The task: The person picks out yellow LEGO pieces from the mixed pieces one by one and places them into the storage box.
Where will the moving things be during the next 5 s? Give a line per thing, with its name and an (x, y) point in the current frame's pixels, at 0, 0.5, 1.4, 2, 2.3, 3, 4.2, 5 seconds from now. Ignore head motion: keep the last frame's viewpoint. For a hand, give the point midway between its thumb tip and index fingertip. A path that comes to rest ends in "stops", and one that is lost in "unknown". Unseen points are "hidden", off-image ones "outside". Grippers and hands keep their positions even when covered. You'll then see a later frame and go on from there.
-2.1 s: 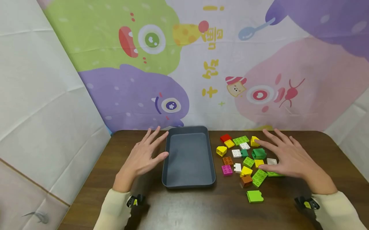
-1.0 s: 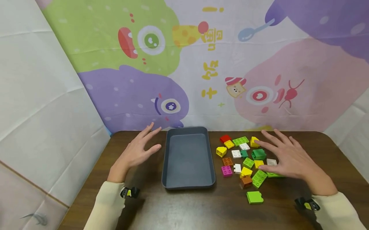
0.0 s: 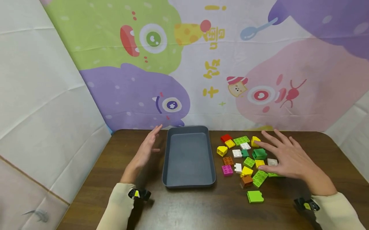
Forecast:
left hand: (158, 130) (164, 139) (169, 144) (169, 146) stops
right hand: (251, 152) (251, 152) (251, 152) (251, 152) (251, 151) (251, 152) (254, 138) (251, 137)

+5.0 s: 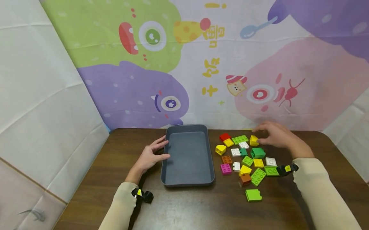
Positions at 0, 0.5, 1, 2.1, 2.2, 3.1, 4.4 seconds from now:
yellow sloped LEGO brick: (254, 141) (254, 141) (254, 141) (255, 140) (254, 140) (256, 137) (259, 125)
right hand: (250, 136) (246, 138) (246, 142) (246, 143) (246, 143) (247, 141) (250, 131)

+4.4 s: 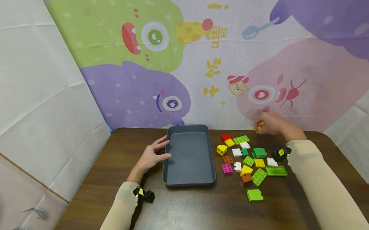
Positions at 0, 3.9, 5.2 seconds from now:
yellow sloped LEGO brick: (261, 125) (206, 123) (199, 131)
right hand: (251, 131) (201, 129) (193, 135)

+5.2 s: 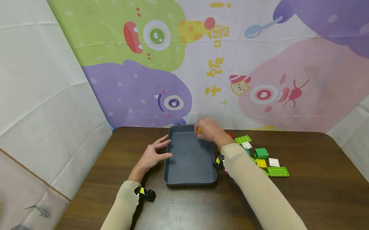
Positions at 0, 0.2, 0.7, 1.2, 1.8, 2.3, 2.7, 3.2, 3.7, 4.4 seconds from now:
yellow sloped LEGO brick: (200, 131) (199, 133) (198, 137) (197, 139) stops
right hand: (195, 135) (194, 137) (193, 141) (193, 144) (193, 145) (193, 147) (192, 147) (191, 146) (192, 144) (194, 137)

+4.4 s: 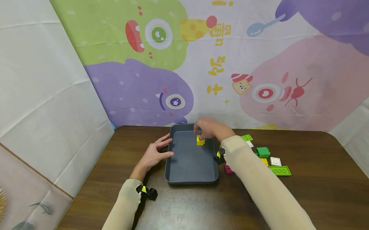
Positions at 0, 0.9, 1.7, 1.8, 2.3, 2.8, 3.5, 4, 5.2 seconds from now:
right hand: (195, 136) (199, 136) (209, 141) (210, 141) (214, 145) (217, 144) (215, 146) (216, 150) (217, 153)

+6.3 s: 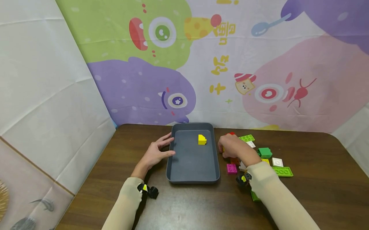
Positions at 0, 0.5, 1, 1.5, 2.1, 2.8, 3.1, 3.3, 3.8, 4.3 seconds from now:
yellow sloped LEGO brick: (224, 149) (224, 149) (224, 148) (224, 145) (224, 141) (223, 135) (221, 136) (219, 135) (214, 136) (209, 136)
right hand: (218, 153) (219, 154) (219, 152) (219, 149) (219, 145) (218, 139) (216, 140) (214, 139) (210, 140) (204, 140)

